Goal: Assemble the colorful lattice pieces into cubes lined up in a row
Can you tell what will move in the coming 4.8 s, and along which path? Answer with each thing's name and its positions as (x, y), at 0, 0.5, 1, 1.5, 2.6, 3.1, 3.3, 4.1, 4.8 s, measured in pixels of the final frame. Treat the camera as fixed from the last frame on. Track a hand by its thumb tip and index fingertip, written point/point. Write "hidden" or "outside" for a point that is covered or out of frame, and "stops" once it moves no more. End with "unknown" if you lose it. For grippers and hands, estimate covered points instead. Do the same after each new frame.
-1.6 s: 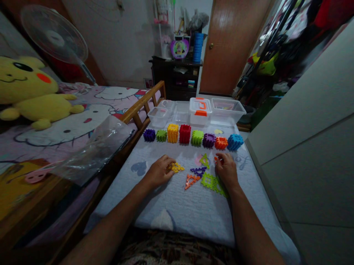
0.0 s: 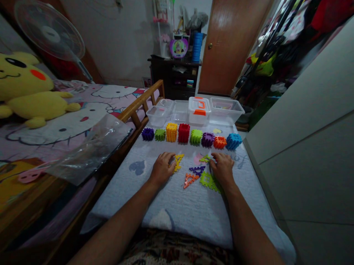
lime green lattice square: (207, 180) (207, 180) (206, 177) (213, 168) (210, 150) (197, 133) stops
left hand: (174, 163)/(178, 157) (177, 166)/(178, 161) (170, 161)/(174, 159) (165, 157)/(167, 155) stops
right hand: (212, 160)/(211, 156) (220, 158)/(218, 159) (208, 182)/(206, 181) (214, 172)/(214, 163) (208, 156)/(210, 146) (197, 138)/(198, 130) (197, 138)/(198, 129) (198, 137)/(198, 124) (180, 160)/(176, 157)

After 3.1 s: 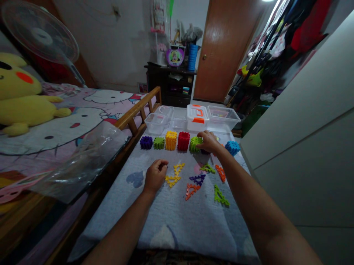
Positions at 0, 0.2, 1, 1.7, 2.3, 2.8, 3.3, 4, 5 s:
yellow lattice triangle: (172, 180) (172, 180) (172, 180) (172, 180) (167, 183) (163, 186) (172, 178) (171, 180) (174, 171)
left hand: (166, 166)/(168, 165) (166, 166)/(168, 165) (166, 167)/(168, 165) (166, 167)/(168, 165) (173, 179)/(170, 180) (159, 162)/(161, 161) (162, 163)/(163, 162) stops
right hand: (197, 146)/(197, 138) (197, 146)/(197, 137) (198, 145)/(198, 132) (180, 169)/(176, 166) (188, 170)/(186, 165) (167, 191)/(166, 186) (179, 176)/(178, 170) (178, 180)/(177, 176) (186, 167)/(183, 165)

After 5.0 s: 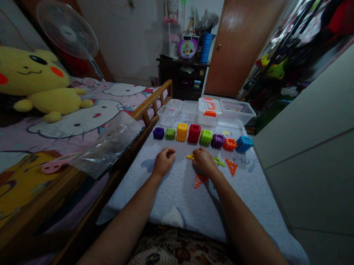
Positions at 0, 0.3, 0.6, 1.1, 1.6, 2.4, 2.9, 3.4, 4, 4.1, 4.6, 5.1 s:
yellow lattice triangle: (190, 157) (186, 158) (185, 159) (189, 158) (191, 155) (189, 120) stops
yellow lattice triangle: (184, 161) (185, 159) (184, 160) (188, 159) (188, 157) (184, 123) stops
orange lattice triangle: (232, 166) (232, 166) (232, 166) (232, 166) (230, 166) hidden hidden (228, 160) stops
left hand: (175, 155)/(175, 153) (176, 156)/(177, 154) (181, 161)/(183, 158) (182, 160)/(182, 161) (181, 159)/(181, 159) (178, 126)/(177, 126) (180, 128)/(180, 128) stops
right hand: (196, 159)/(193, 156) (190, 160)/(187, 156) (190, 162)/(186, 154) (194, 161)/(194, 161) (223, 164)/(221, 163) (228, 167)/(225, 165) stops

